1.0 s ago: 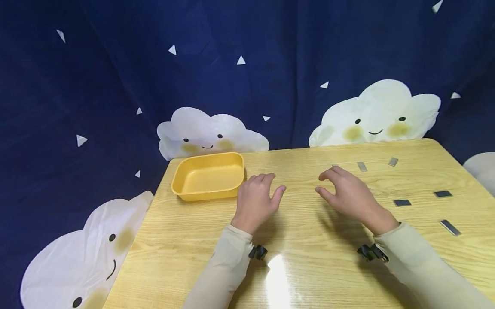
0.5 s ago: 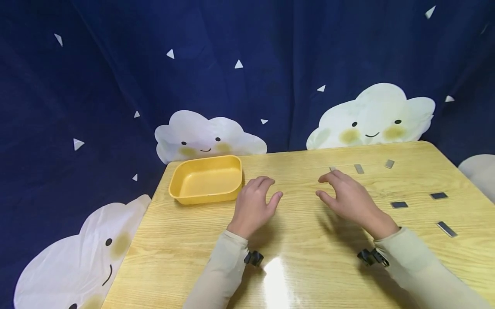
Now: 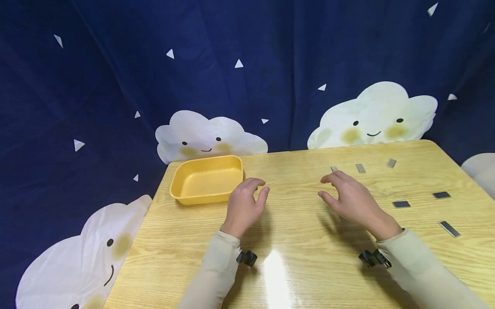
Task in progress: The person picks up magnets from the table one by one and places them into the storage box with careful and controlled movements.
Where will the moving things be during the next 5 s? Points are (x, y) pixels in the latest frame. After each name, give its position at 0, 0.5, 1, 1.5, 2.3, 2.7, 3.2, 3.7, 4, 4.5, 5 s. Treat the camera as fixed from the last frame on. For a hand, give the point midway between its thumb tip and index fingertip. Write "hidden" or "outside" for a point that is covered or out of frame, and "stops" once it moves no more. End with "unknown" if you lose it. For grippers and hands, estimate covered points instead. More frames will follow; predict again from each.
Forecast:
left hand: (269, 186) (252, 186) (242, 188) (229, 184) (189, 173) (173, 181) (163, 188) (173, 191) stops
right hand: (323, 188) (326, 187) (332, 186) (335, 186) (340, 188) (344, 189) (346, 192) (348, 194) stops

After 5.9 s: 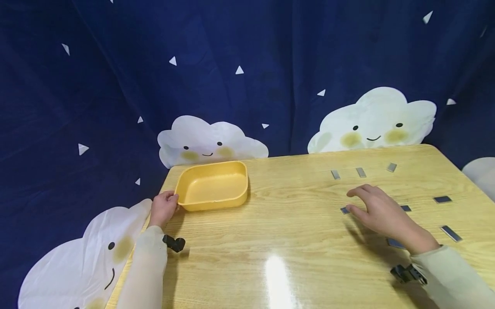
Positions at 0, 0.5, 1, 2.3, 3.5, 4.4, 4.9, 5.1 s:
yellow plastic storage box: (212, 185) (220, 189) (229, 190) (252, 194) (270, 199) stops
left hand: (180, 194) (187, 196) (196, 199) (218, 205) (232, 211) (234, 192) stops

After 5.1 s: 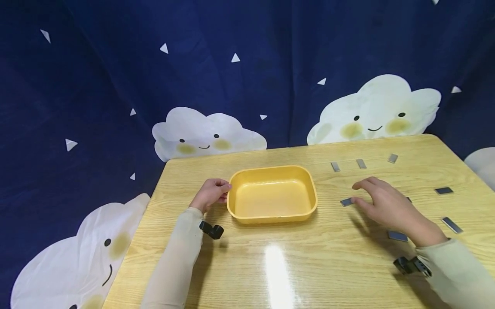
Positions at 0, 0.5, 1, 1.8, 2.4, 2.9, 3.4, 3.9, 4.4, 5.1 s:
yellow plastic storage box: (272, 195) (273, 195) (273, 195) (286, 197) (294, 197) stops
left hand: (234, 187) (234, 187) (234, 187) (246, 186) (252, 186) stops
right hand: (353, 194) (355, 196) (356, 196) (360, 195) (358, 194) (366, 195) (365, 192) (365, 192) (360, 194) (352, 200)

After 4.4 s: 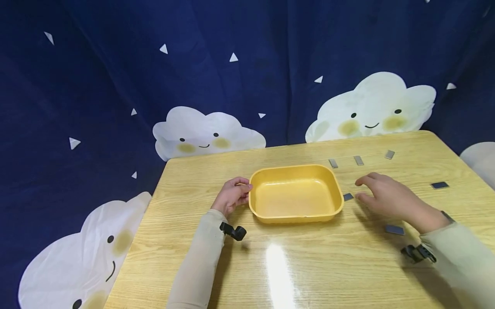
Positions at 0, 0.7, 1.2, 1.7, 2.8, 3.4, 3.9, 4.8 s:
small gray rectangular magnet: (348, 197) (348, 197) (347, 196) (346, 195) (347, 195) (347, 194) (349, 191) (356, 176)
right hand: (356, 190) (349, 195) (345, 195) (342, 195) (344, 196) (344, 197) (354, 192) (357, 177)

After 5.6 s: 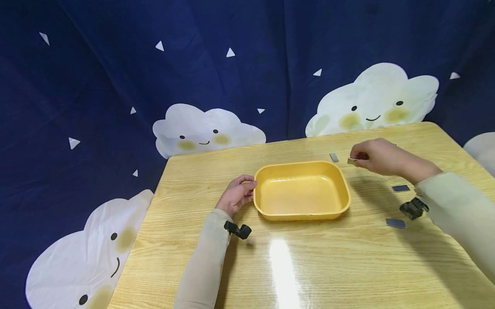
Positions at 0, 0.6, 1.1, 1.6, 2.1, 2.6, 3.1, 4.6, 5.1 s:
small gray rectangular magnet: (352, 160) (338, 161) (325, 163) (308, 164) (299, 168) (294, 172) (286, 178) (277, 183) (276, 188)
right hand: (353, 163) (341, 164) (328, 166) (312, 166) (302, 170) (298, 174) (289, 178) (282, 183) (281, 188)

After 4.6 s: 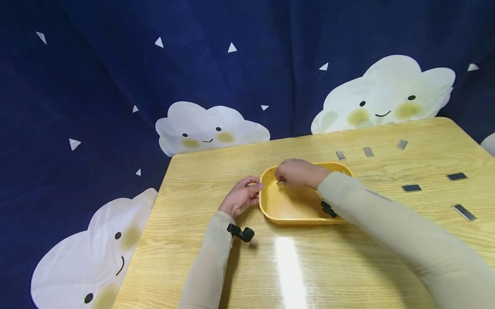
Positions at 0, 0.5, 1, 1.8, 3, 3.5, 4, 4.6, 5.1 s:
right hand: (286, 183) (285, 188) (284, 185) (281, 185) (282, 187) (285, 186) (299, 171) (323, 157) (330, 154)

